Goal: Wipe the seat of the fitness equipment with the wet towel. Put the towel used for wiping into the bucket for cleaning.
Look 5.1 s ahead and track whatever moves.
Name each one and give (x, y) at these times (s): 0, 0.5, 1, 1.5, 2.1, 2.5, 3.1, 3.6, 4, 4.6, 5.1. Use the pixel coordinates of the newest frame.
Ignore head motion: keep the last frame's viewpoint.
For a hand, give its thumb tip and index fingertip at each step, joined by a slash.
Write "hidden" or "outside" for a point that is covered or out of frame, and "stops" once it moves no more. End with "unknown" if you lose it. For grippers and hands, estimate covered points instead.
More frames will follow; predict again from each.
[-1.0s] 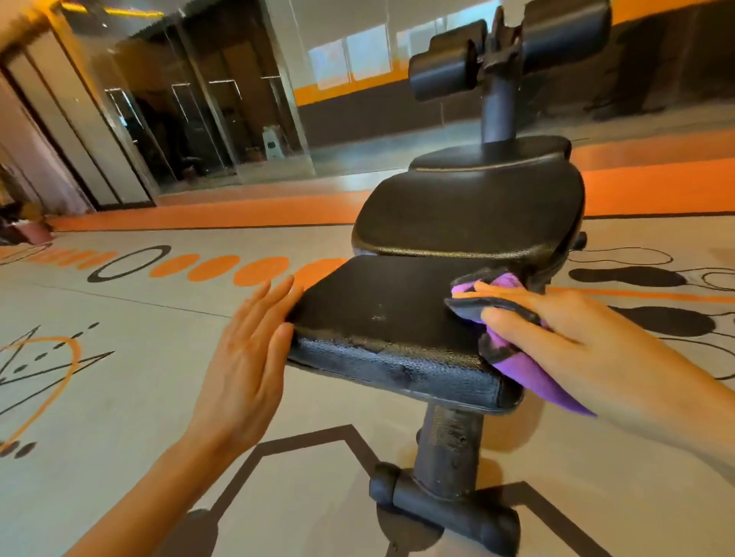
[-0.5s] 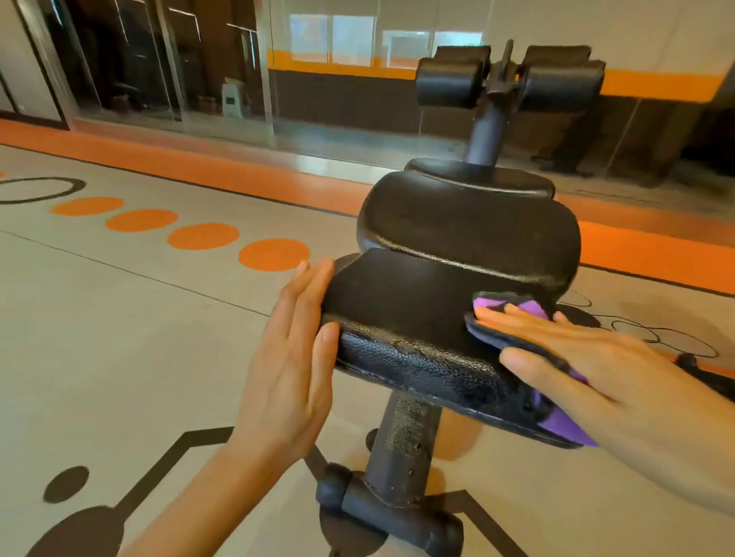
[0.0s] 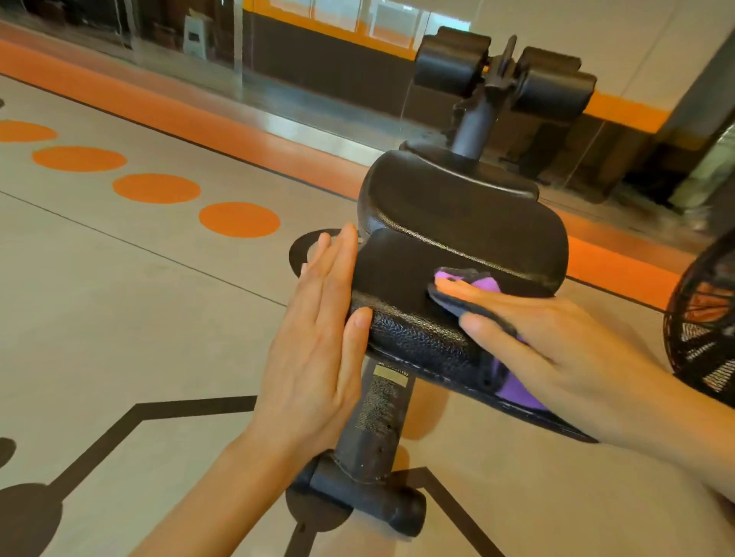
purple towel with black trim: (488, 322) (386, 300) (371, 270) (459, 314) (437, 320) (509, 342) (543, 362) (559, 362) (615, 431) hidden hidden
left hand: (366, 300)/(352, 227) (351, 305)/(348, 231) (313, 302)/(321, 247) (314, 302)/(316, 241) (346, 309)/(334, 242) (386, 334)/(379, 259) (401, 337)/(395, 262) (457, 334)/(434, 262) (490, 389)/(462, 341) unknown
right hand: (442, 305)/(407, 280) (361, 278)/(344, 245) (356, 339)/(337, 282) (466, 371)/(423, 327) (411, 365)/(387, 312) (471, 374)/(456, 323) (523, 406)/(497, 355) (563, 456)/(526, 369) outside/(585, 432) unknown

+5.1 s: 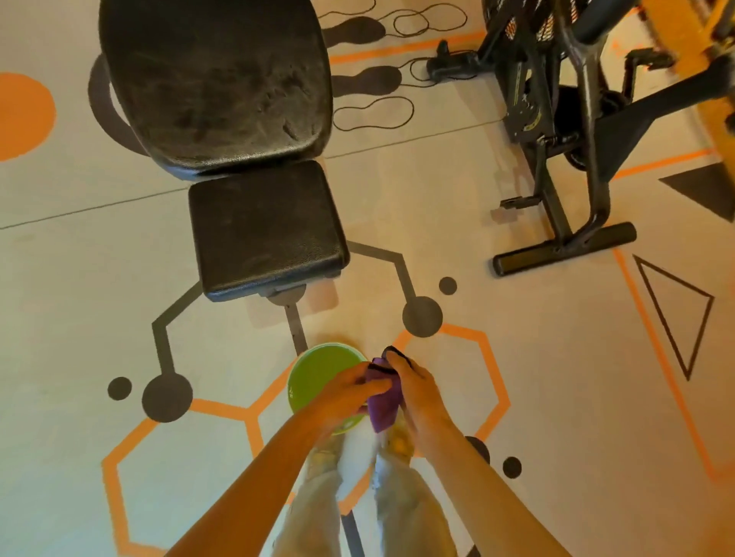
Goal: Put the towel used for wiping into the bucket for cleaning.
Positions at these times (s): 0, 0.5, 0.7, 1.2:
left hand: (387, 385)/(392, 376) (368, 373)/(381, 372) (365, 375)/(377, 374) (345, 385)/(341, 384)
right hand: (383, 357)/(375, 360) (404, 353)/(386, 370) (390, 372)/(390, 373) (402, 387)/(402, 383)

